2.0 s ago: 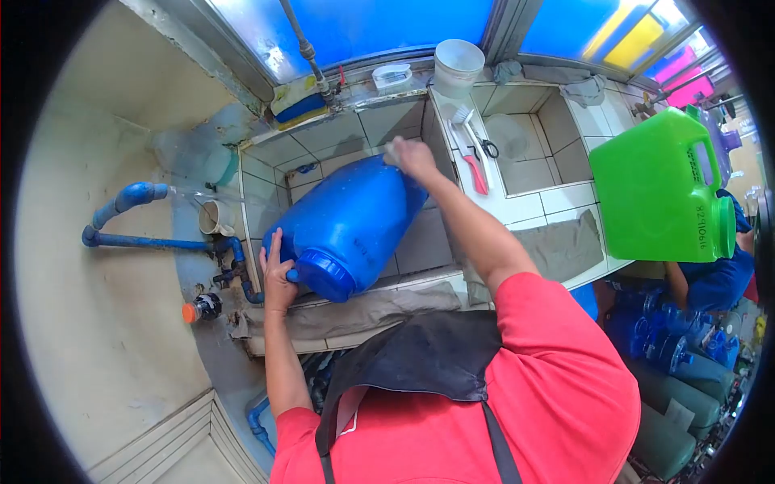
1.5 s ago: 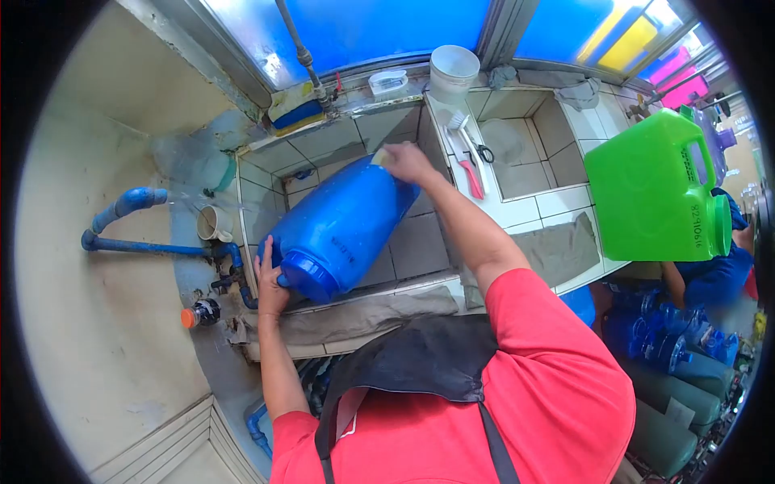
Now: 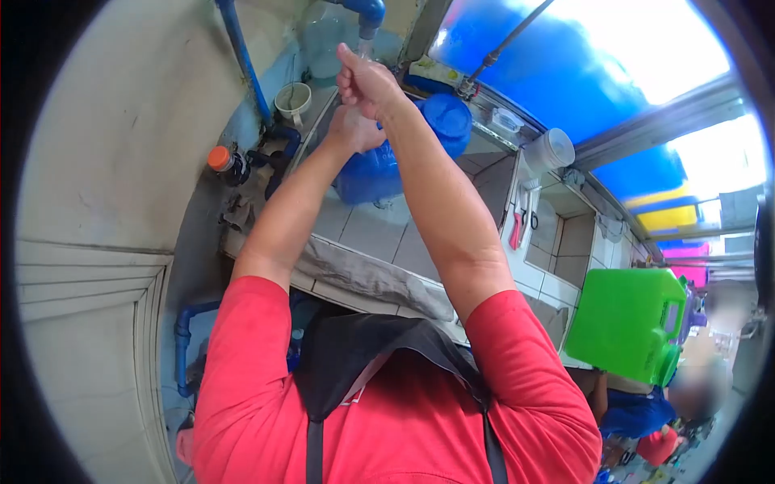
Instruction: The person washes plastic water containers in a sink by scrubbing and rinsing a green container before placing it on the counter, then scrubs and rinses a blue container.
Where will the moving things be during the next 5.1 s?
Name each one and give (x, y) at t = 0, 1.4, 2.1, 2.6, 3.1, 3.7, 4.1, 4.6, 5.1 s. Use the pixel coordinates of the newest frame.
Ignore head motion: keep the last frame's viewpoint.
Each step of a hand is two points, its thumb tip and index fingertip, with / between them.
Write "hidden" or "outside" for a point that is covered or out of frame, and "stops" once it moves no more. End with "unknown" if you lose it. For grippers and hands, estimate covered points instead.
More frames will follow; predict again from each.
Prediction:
blue plastic water container: (385, 163) (415, 214) (446, 205) (423, 185) (418, 183) (418, 183) (418, 183) (427, 174) (414, 183)
large dark blue screw cap: (446, 120) (358, 107) (367, 112) (385, 92) (368, 93) (371, 75) (341, 80) (521, 191) (521, 285)
left hand: (395, 122)/(382, 109) (370, 86)/(340, 80) (387, 107)/(366, 76) (402, 84)/(370, 66) (350, 81)/(353, 69) (341, 69)/(338, 56) (336, 84)/(347, 78) (383, 123)/(372, 81) (391, 114)/(372, 78)
right hand: (342, 49)/(337, 69) (385, 173)/(394, 160) (387, 174)/(393, 162) (382, 161)/(391, 151) (382, 81)/(391, 69) (363, 93)/(371, 96) (365, 105)/(370, 86) (531, 201)/(537, 180) (537, 226)/(540, 227)

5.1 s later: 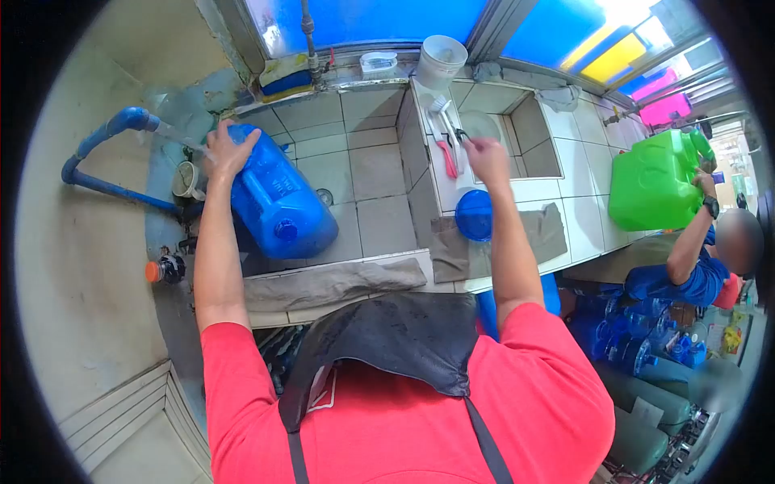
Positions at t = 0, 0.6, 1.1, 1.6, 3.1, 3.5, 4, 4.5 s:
blue plastic water container: (279, 197) (256, 203) (255, 203) hidden (254, 205) (260, 200) (270, 212) (280, 195)
translucent light blue inner cap: hidden (231, 151) (231, 148) hidden (226, 150) (229, 148) (232, 138) (236, 128)
white long-handled scrub brush: (446, 121) (279, 149) (246, 122) (208, 152) (251, 151) (268, 127) (178, 138) (407, 106)
left hand: (258, 136)/(227, 119) (267, 176)/(218, 191) (270, 175)/(219, 188) unknown
right hand: (464, 142)/(471, 141) (300, 155)/(294, 150) (263, 127)/(263, 127) (216, 142)/(214, 137) (282, 138)/(268, 143) (294, 129)/(282, 125) (200, 163)/(198, 158) (415, 128)/(417, 116)

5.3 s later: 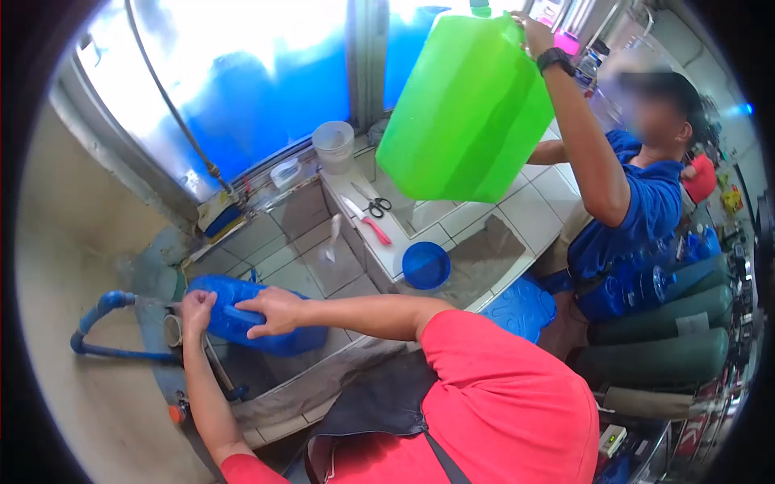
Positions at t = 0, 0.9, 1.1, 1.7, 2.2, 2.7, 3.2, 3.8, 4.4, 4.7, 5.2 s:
blue plastic water container: (260, 319) (256, 324) (251, 322) (271, 319) (273, 318) (253, 336) (248, 326) (249, 322) (254, 332) stops
translucent light blue inner cap: (201, 294) (202, 302) (195, 302) (184, 290) (309, 243) (441, 258) stops
white long-handled scrub brush: (333, 237) (333, 237) (333, 237) (333, 237) (333, 237) (333, 237) (297, 293) (298, 249) (345, 206) (274, 263) (274, 263)
left hand: (212, 294)/(209, 302) (207, 297)/(212, 300) (173, 293)/(180, 288) (156, 285)/(178, 272) (218, 281)/(180, 285) (215, 296)/(189, 276) stops
right hand: (253, 338)/(239, 306) (263, 340)/(245, 308) (263, 338)/(246, 308) (214, 311)/(189, 297) (324, 252)/(323, 231) (452, 238)/(461, 222) (319, 303)/(310, 294) (328, 275)/(319, 268) (375, 227)/(365, 206) (315, 363)/(299, 370) (329, 402)/(317, 405)

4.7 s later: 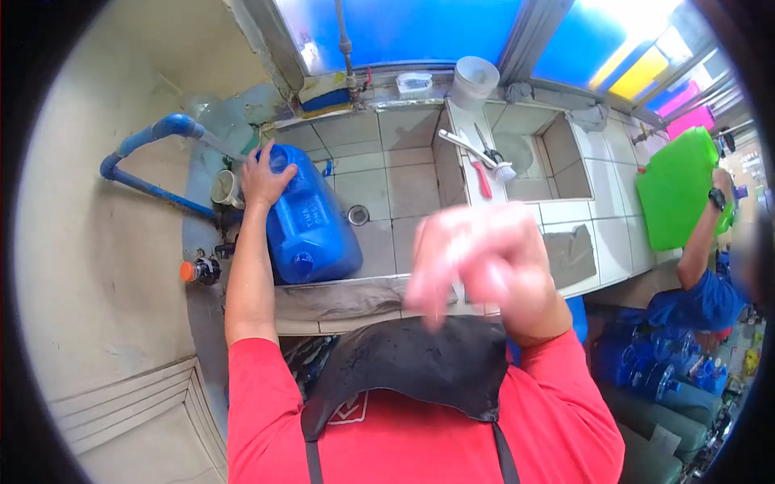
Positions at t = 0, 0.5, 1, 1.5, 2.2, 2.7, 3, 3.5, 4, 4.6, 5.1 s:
blue plastic water container: (308, 218) (311, 218) (313, 216) (316, 219) (378, 174) (371, 192) (368, 185) (355, 137) (340, 175) (327, 210) (325, 211)
white long-handled scrub brush: (476, 154) (476, 154) (462, 140) (469, 134) (516, 135) (516, 135) (516, 135) (516, 135) (510, 133) (507, 132) (475, 131)
left hand: (293, 167)/(270, 140) (293, 165)/(271, 140) (292, 166)/(268, 138) (297, 161)/(285, 170) (351, 154)/(337, 159) (290, 183)/(290, 175) (253, 169)/(262, 166) (324, 146)/(334, 151) unknown
right hand: (481, 297)/(422, 293) (520, 360)/(497, 359) (472, 132)/(475, 129) (476, 146)/(475, 148) (435, 165)/(414, 167) (464, 145)/(443, 158) (446, 119)/(442, 141) outside/(399, 36) (496, 97)/(472, 114) (521, 154)/(522, 153) (483, 148)/(485, 151)

